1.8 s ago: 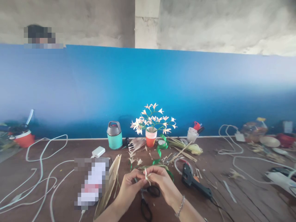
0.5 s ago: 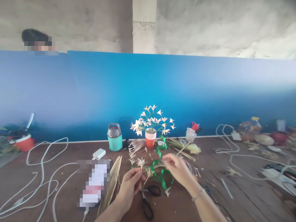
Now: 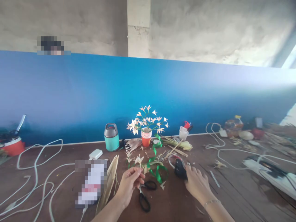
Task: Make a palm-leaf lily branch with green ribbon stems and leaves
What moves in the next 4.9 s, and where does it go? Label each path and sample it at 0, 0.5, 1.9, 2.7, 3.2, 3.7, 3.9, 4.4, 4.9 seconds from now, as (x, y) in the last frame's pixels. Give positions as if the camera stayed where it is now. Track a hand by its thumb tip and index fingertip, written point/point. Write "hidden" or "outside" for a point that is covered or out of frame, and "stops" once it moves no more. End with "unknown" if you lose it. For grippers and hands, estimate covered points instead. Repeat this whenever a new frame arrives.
palm-leaf lily flower: (139, 162) (140, 161) (141, 162) (143, 163) (145, 170) (141, 162) (139, 161) (142, 163) (142, 165)
black hot glue gun: (182, 171) (159, 170) (155, 176) (156, 175) (168, 163) (181, 168) (182, 172) (184, 174) (184, 174)
green satin ribbon: (154, 164) (154, 164) (154, 164) (154, 164) (154, 164) (154, 164) (154, 164) (152, 160) (151, 158)
left hand: (142, 169)/(142, 174) (142, 168)/(142, 174) (142, 170)/(142, 176) (142, 169)/(142, 175) (145, 177)/(147, 184) (141, 168)/(142, 173) (140, 168)/(142, 173) (142, 170)/(140, 171) (143, 170)/(142, 173)
right hand: (192, 180)/(186, 169) (156, 175)/(156, 173) (151, 178)/(152, 183) (152, 178)/(153, 182) (161, 171)/(161, 172) (187, 179)/(184, 169) (189, 180)/(186, 172) (157, 168)/(153, 169) (144, 170)/(146, 177)

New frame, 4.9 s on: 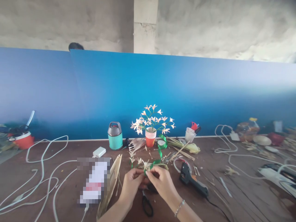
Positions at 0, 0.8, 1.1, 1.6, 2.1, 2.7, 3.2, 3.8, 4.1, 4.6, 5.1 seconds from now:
palm-leaf lily flower: (146, 166) (147, 167) (148, 166) (148, 166) (149, 167) (150, 167) (151, 167) (151, 169) (151, 170) (147, 169) (148, 171)
left hand: (147, 172)/(146, 174) (147, 174)/(146, 176) (148, 175)/(147, 176) (146, 173)/(147, 176) (146, 173)/(147, 176) (146, 174)/(148, 177) (148, 177)/(151, 178) (144, 170)/(145, 168) (148, 173)/(149, 173) (148, 174)/(149, 177) (148, 175)/(150, 179)
right hand: (147, 172)/(149, 179) (147, 171)/(151, 181) (148, 170)/(152, 180) (148, 170)/(151, 179) (148, 171)/(150, 171) (147, 171)/(146, 175) (148, 171)/(148, 177) (149, 174)/(152, 180) stops

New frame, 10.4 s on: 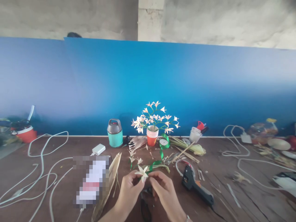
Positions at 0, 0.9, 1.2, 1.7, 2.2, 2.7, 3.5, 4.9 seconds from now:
palm-leaf lily flower: (143, 173) (149, 175) (149, 176) (149, 176) (149, 176) (148, 175) (149, 179) (146, 174)
left hand: (145, 177)/(146, 181) (150, 185)/(149, 190) (151, 189)/(149, 197) (149, 187)/(147, 194) (151, 189)/(146, 195) (148, 184)/(148, 190) (143, 183)/(146, 187) (150, 183)/(147, 192)
right hand: (149, 178)/(147, 179) (148, 179)/(153, 187) (147, 181)/(152, 188) (147, 182)/(152, 189) (147, 182)/(151, 188) (150, 184)/(150, 181) (155, 179)/(156, 181) (150, 182)/(149, 180)

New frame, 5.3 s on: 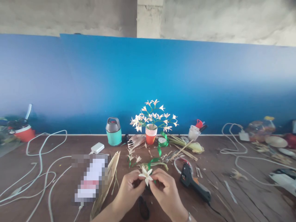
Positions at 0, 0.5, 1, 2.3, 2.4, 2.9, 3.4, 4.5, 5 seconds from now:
palm-leaf lily flower: (147, 176) (146, 174) (147, 178) (147, 179) (147, 179) (143, 168) (143, 169) (141, 169) (138, 168)
left hand: (146, 180)/(148, 187) (147, 181)/(152, 183) (146, 181)/(147, 188) (142, 181)/(145, 186) (142, 182)/(145, 186) (143, 174)/(143, 179) (146, 175)/(144, 183) (145, 174)/(143, 182) (143, 172)/(143, 178)
right hand: (150, 180)/(148, 186) (152, 182)/(150, 186) (152, 185)/(149, 187) (150, 177)/(153, 189) (150, 177)/(153, 189) (147, 177)/(147, 180) (144, 181)/(147, 186) (148, 179)/(147, 185) (146, 179)/(144, 185)

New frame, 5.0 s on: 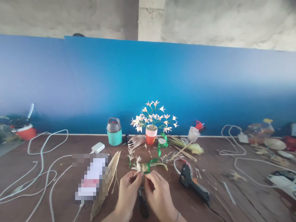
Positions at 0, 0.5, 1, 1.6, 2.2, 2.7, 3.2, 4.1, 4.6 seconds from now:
palm-leaf lily flower: (138, 168) (141, 169) (141, 168) (138, 169) (139, 168) (141, 172) (140, 168) (152, 170) (153, 167)
green satin ribbon: (155, 160) (156, 161) (156, 161) (156, 161) (155, 160) (155, 160) (155, 162) (157, 161) (138, 158)
left hand: (144, 172)/(143, 178) (149, 175)/(146, 183) (148, 176)/(144, 181) (144, 175)/(145, 177) (146, 174)/(144, 183) (149, 180)/(145, 181) (146, 175)/(140, 183) (143, 177)/(146, 175) (151, 176)/(153, 187)
right hand: (146, 179)/(143, 184) (147, 180)/(149, 184) (146, 177)/(149, 183) (147, 178)/(147, 186) (145, 177)/(146, 186) (149, 187)/(151, 189) (145, 180)/(146, 184) (149, 173)/(150, 181) (150, 171)/(152, 183)

